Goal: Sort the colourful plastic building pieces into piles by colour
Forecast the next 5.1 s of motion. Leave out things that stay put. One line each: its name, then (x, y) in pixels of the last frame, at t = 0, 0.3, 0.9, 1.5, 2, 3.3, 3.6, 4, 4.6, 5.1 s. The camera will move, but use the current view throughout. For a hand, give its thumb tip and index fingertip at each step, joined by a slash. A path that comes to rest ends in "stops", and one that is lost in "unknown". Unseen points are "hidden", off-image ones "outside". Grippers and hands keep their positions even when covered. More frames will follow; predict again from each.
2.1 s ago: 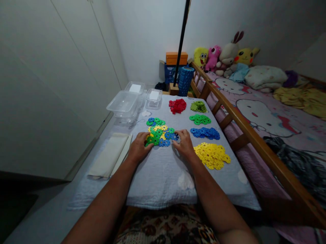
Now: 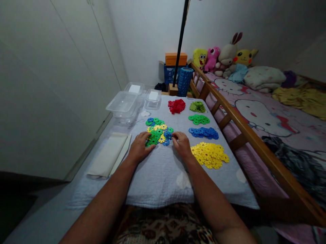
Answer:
blue plastic flower piece: (172, 138) (200, 130) hidden hidden hidden hidden hidden hidden hidden hidden
blue plastic flower piece: hidden (167, 134) (167, 134) (167, 134) (167, 134) (167, 134) (167, 134) (168, 134) (189, 129) (191, 131)
right hand: (173, 138)/(170, 137) (200, 130)/(199, 128) (207, 129)/(205, 128) (164, 145)/(165, 140) (166, 145)/(166, 140) (197, 127)/(195, 127) (172, 134)/(170, 131) (167, 136)/(168, 132) (189, 131)/(190, 126) (192, 133)/(191, 129)

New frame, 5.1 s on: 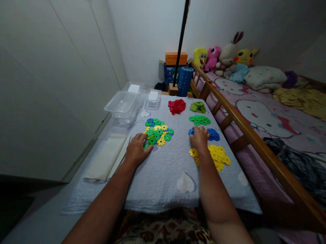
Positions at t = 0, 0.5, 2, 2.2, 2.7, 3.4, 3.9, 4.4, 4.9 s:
green plastic flower piece: (168, 138) (168, 138) (173, 136) (174, 135) (197, 119) (203, 117) hidden hidden hidden
green plastic flower piece: hidden hidden hidden hidden hidden hidden (162, 128) (163, 127) (195, 116)
left hand: (151, 145)/(149, 136) (146, 148)/(150, 137) (154, 125)/(152, 120) (156, 126)/(154, 121) (155, 125)/(155, 122) (154, 123)/(153, 121) (153, 123)/(153, 121) (151, 122)/(152, 121) (148, 123)/(149, 121)
right hand: (192, 134)/(192, 130) (181, 135)/(180, 130) (171, 138)/(172, 132) (172, 136)/(174, 131) (194, 122)/(195, 118) (203, 118)/(201, 117) (165, 129)/(164, 126) (163, 128)/(162, 127) (195, 116)/(194, 116)

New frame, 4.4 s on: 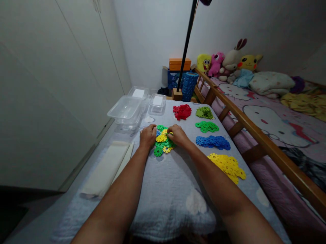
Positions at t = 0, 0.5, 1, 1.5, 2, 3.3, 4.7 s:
green plastic flower piece: (169, 134) (203, 122) (207, 126) hidden hidden hidden hidden
yellow plastic flower piece: hidden (173, 132) (173, 132) (173, 132) (172, 131) (213, 160) hidden
left hand: (155, 128)/(157, 127) (153, 129)/(154, 126) (153, 129)/(154, 127) (153, 129)/(154, 127) (153, 129)/(155, 126) (154, 130)/(155, 128) (167, 154)/(160, 136)
right hand: (169, 135)/(167, 133) (203, 122)/(201, 122) (208, 125)/(206, 123) (182, 131)/(180, 130) (172, 134)/(172, 131) (215, 159)/(212, 160) (174, 143)/(172, 140)

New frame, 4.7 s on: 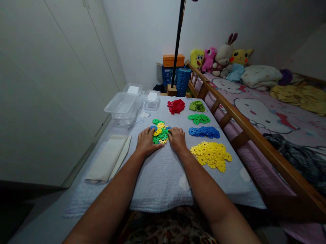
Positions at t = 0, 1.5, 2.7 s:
blue plastic flower piece: hidden (171, 132) (179, 128)

